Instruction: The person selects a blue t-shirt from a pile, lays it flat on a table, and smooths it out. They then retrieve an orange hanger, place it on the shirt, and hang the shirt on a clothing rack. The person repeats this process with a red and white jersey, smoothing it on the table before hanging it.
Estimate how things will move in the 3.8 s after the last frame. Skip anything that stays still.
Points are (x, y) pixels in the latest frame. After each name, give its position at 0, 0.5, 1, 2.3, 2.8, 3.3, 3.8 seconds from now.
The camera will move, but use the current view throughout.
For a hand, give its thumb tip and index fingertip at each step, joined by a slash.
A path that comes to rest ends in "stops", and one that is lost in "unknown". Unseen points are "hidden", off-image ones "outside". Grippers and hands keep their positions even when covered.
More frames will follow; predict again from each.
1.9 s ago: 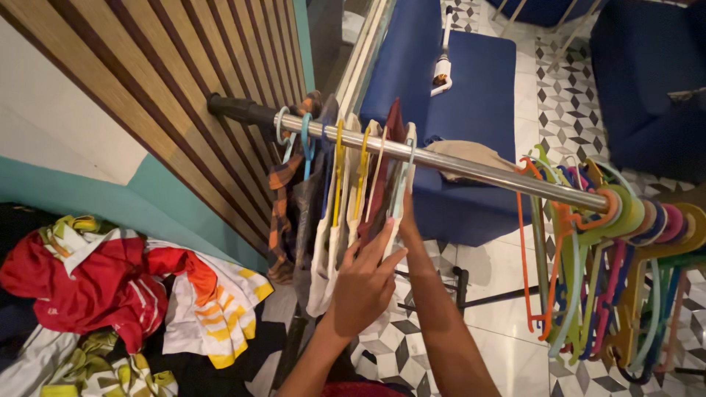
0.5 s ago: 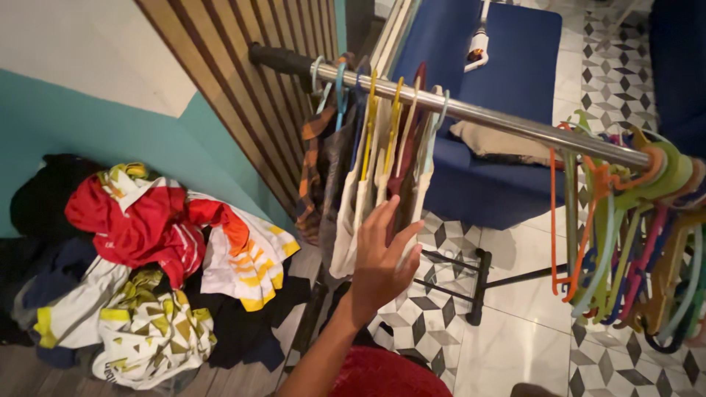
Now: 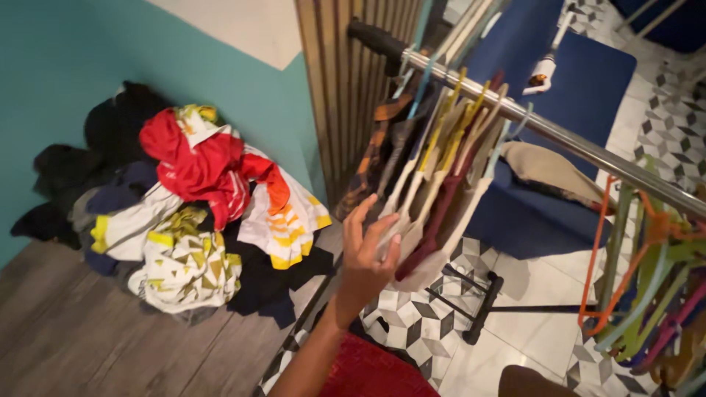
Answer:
left hand: (396, 237)/(394, 216) (295, 327)/(285, 305) outside outside outside/(118, 389) (119, 370)/(116, 360) (154, 310)/(137, 297)

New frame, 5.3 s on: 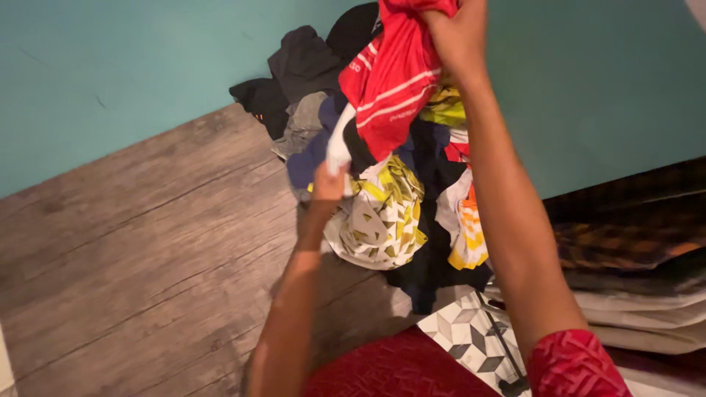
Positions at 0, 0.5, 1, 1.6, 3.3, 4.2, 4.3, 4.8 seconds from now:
navy blue t-shirt: (312, 154) (312, 154) (312, 154) (312, 154) (312, 154) (425, 173) (439, 172) (488, 265)
red jersey with white stripes: (397, 72) hidden hidden (355, 79) stops
white jersey with yellow cuffs: (340, 146) (298, 126) (301, 161) (323, 145) (341, 146) stops
white jersey with olive triangle pattern: (377, 215) (377, 215) (377, 215) (377, 215) (380, 213) (372, 222) (373, 222) (382, 297)
white and orange jersey with yellow stripes: (463, 215) (463, 215) (463, 215) (463, 215) (461, 124) (460, 107) stops
left hand: (343, 161)/(334, 152) (282, 132)/(271, 113) (267, 169)/(276, 167) (345, 215)/(314, 189) (355, 220)/(348, 202) (358, 216)/(342, 188) (360, 213)/(340, 186) (428, 250)/(404, 209)

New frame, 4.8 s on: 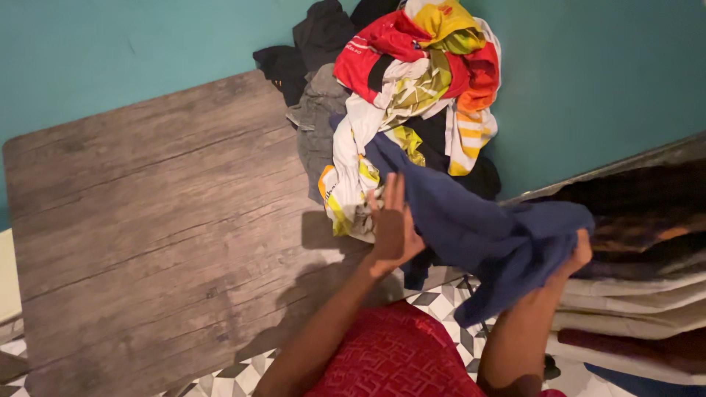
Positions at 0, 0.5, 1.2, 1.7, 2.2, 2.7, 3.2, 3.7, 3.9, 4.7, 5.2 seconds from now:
navy blue t-shirt: (485, 234) (534, 221) (465, 215) (448, 217) (423, 222) (425, 217) (421, 222) (430, 241) (442, 241) (402, 189) (387, 191)
left hand: (428, 229)/(410, 185) (461, 242)/(456, 244) (387, 214)/(383, 195) (401, 221)/(406, 209) (365, 194)/(368, 174) (395, 209)/(387, 210) (422, 184)/(410, 193) (371, 136)/(362, 139) (379, 157)/(353, 149) (264, 127)/(264, 96) (255, 125)/(239, 132)
right hand: (566, 229)/(564, 194) (586, 241)/(592, 196) (536, 214)/(525, 183) (509, 219)/(502, 184) (480, 202)/(473, 199) (475, 176)/(501, 180) (386, 255)/(413, 251) (479, 240)/(494, 230) (546, 219)/(569, 193) (556, 134)/(549, 130) (510, 160)/(518, 140)

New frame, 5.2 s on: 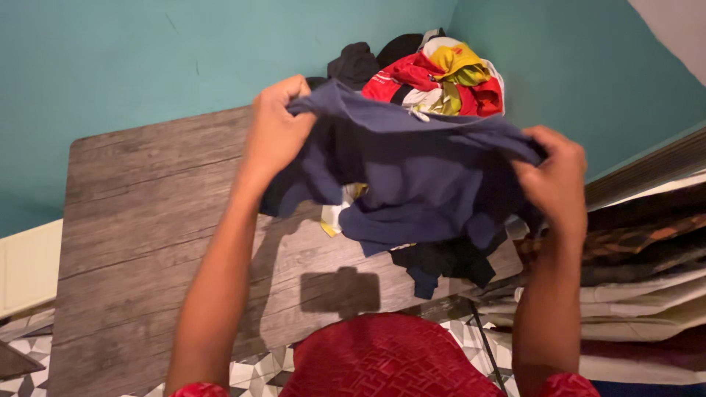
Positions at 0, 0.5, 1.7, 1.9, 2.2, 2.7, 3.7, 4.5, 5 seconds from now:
navy blue t-shirt: (406, 171) (369, 163) (146, 243) (126, 247) (130, 216) (140, 106) (207, 175) (211, 201) (219, 204)
left hand: (311, 104)/(299, 106) (234, 132)/(226, 121) outside outside outside unknown
right hand: (510, 155)/(516, 138) (522, 124)/(514, 112) (234, 128)/(233, 119) (220, 121)/(217, 120) (203, 92)/(199, 95) (203, 1)/outside (297, 190)/(297, 182) (306, 237)/(311, 206) (317, 244)/(338, 217)

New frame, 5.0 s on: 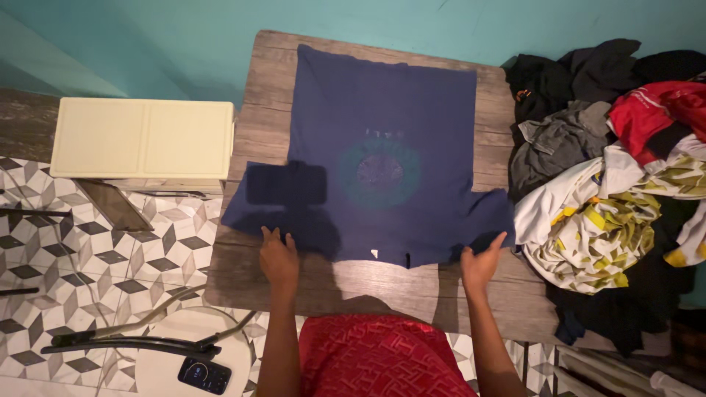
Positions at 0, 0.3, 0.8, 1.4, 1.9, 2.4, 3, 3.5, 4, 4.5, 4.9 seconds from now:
left hand: (289, 234)/(275, 228) (311, 228)/(286, 213) (352, 204)/(336, 181) (331, 148)/(318, 126) (337, 118)/(319, 97) (326, 97)/(307, 78) (334, 88)/(323, 68) (317, 58)/(317, 59) (343, 99)/(327, 83) (345, 106)/(330, 87) (346, 106)/(332, 86)
right hand: (468, 248)/(506, 233) (467, 243)/(513, 228) (401, 223)/(415, 198) (402, 177)/(414, 156) (403, 153)/(415, 133) (405, 150)/(417, 132) (404, 150)/(415, 131) (407, 148)/(419, 129) (406, 145)/(418, 127) (388, 116)/(394, 97) (396, 123)/(408, 105)

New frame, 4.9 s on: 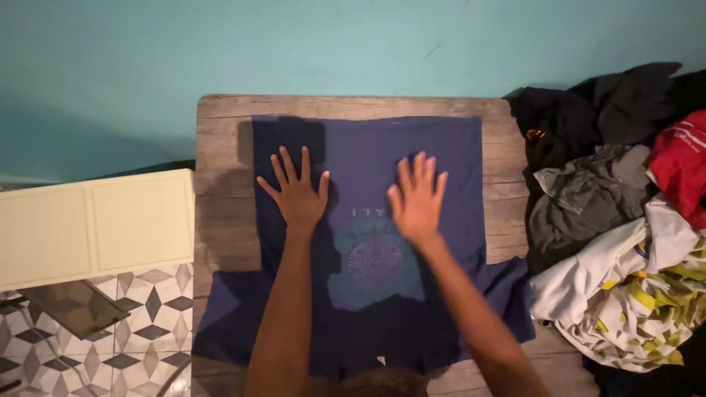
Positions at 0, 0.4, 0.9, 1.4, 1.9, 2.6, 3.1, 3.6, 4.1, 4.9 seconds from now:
navy blue t-shirt: (370, 240) (369, 238) (381, 236) (377, 237) (373, 224) (371, 223) (371, 217) (374, 218) (377, 229) (395, 238)
left hand: (326, 171)/(304, 146) (316, 163)/(290, 139) (373, 256)/(352, 231) (325, 206)/(297, 188) (330, 162)/(309, 138) (323, 151)/(302, 128) (326, 144)/(302, 120) (379, 279)/(365, 250) (371, 297)/(357, 270) (361, 323)/(342, 300)
right hand: (393, 188)/(407, 161) (412, 200)/(423, 173) (390, 265)/(399, 235) (438, 223)/(455, 201) (419, 179)/(434, 152) (415, 175)/(428, 147) (417, 175)/(432, 149) (406, 275)/(414, 245) (476, 299)/(502, 277) (466, 305)/(489, 284)

